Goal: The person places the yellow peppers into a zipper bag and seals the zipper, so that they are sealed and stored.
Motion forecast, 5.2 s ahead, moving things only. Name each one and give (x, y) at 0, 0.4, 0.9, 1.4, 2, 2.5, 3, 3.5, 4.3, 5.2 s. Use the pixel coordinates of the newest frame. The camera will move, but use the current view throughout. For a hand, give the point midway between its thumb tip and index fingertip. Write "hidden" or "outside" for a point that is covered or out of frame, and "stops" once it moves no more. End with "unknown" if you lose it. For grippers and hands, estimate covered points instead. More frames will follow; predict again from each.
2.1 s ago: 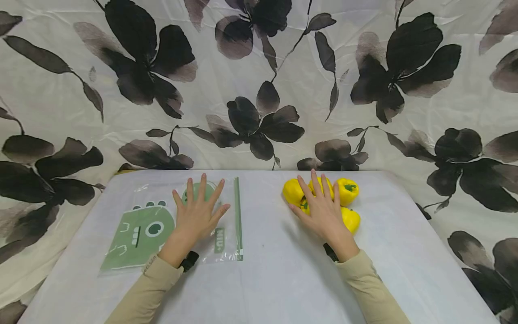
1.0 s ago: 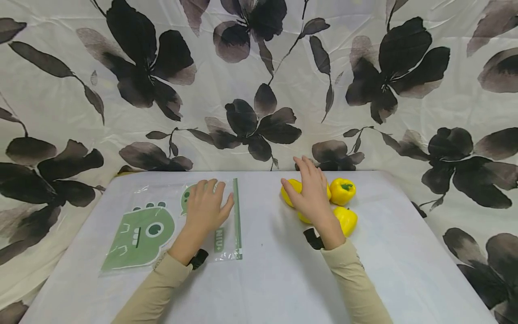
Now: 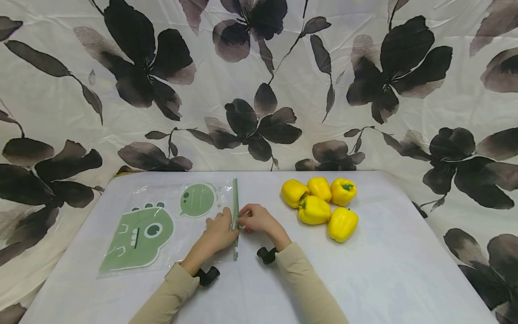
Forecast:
yellow bell pepper: (295, 193) (295, 193) (295, 193) (295, 193) (292, 192) (289, 192) (286, 184) (253, 189) (239, 206) (230, 190)
left hand: (227, 225) (226, 227) (225, 228) (227, 230) (227, 229) (229, 228) (230, 229) (230, 231) (229, 233) (234, 235)
right hand: (232, 217) (231, 223) (231, 222) (248, 197) (287, 187) (284, 192) (279, 183) (249, 189) (235, 205) (232, 191)

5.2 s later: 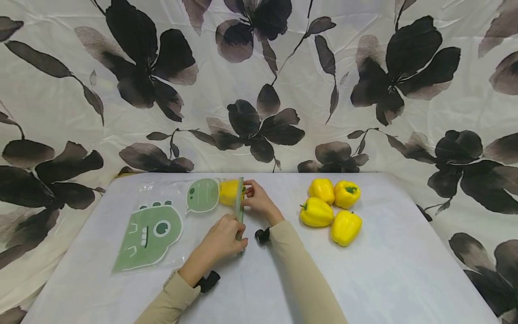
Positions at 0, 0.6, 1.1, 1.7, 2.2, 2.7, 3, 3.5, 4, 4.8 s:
yellow bell pepper: (316, 212) (316, 212) (316, 212) (312, 213) (310, 213) (306, 200) (294, 184) (264, 174) (253, 205) (236, 211)
left hand: (236, 238) (236, 236) (235, 236) (235, 236) (235, 236) (235, 235) (235, 234) (235, 234) (233, 230) (235, 227)
right hand: (234, 193) (248, 179) (298, 177) (302, 211) (302, 209) (298, 199) (286, 182) (261, 174) (251, 202) (237, 212)

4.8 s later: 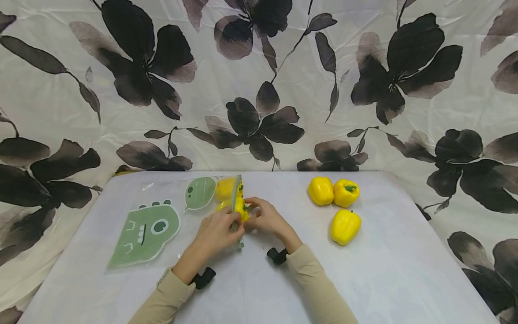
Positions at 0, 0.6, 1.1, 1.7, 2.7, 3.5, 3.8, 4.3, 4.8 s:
yellow bell pepper: (235, 210) (222, 207) (206, 209) stops
yellow bell pepper: (346, 227) (346, 227) (346, 227) (346, 227) (333, 244) (298, 188) (267, 174) (251, 194) (245, 207)
left hand: (234, 227) (232, 229) (232, 230) (231, 230) (226, 235) (228, 233) stops
right hand: (236, 212) (235, 212) (251, 204) (334, 206) (329, 229) (294, 183) (270, 172) (250, 192) (243, 205)

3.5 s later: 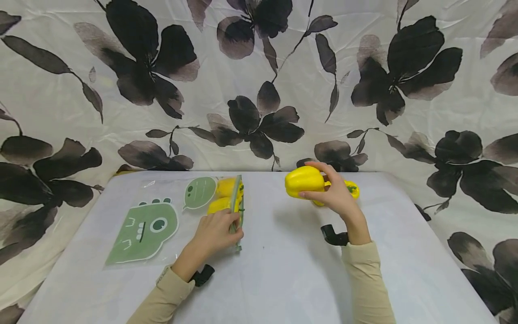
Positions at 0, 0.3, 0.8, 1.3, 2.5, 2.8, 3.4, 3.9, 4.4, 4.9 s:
yellow bell pepper: (304, 182) (277, 171) (257, 191) (250, 204) (236, 209) (229, 208) (221, 206) stops
right hand: (295, 179) (271, 169) (252, 189) (245, 202) (238, 209) (234, 210) (235, 212) (254, 195) (305, 171) (306, 185)

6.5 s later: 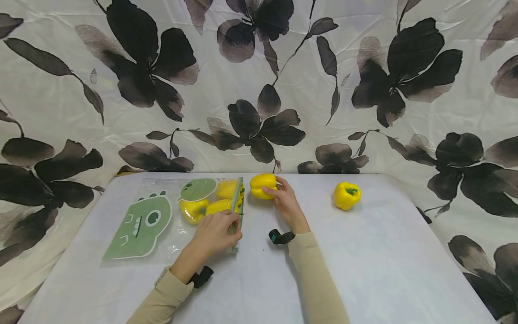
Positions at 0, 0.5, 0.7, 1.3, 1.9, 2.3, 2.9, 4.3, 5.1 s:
yellow bell pepper: (264, 186) (248, 191) (240, 191) (232, 191) (226, 189) (224, 188) (223, 188) (219, 189) (219, 189)
right hand: (262, 181) (245, 189) (239, 190) (235, 191) (237, 198) (233, 195) (234, 193) (246, 188) (337, 176)

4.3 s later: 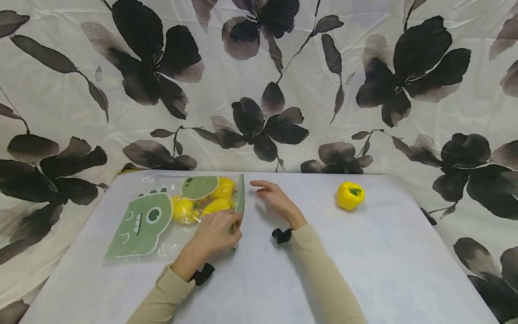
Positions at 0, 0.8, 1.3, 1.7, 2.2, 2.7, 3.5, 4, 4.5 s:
yellow bell pepper: (350, 195) (350, 195) (350, 195) (351, 194) (339, 181) (294, 179) (241, 207) (236, 205) (221, 205)
right hand: (249, 187) (341, 176) (337, 187) (340, 186) (333, 174) (291, 169) (239, 194) (241, 200) (236, 210)

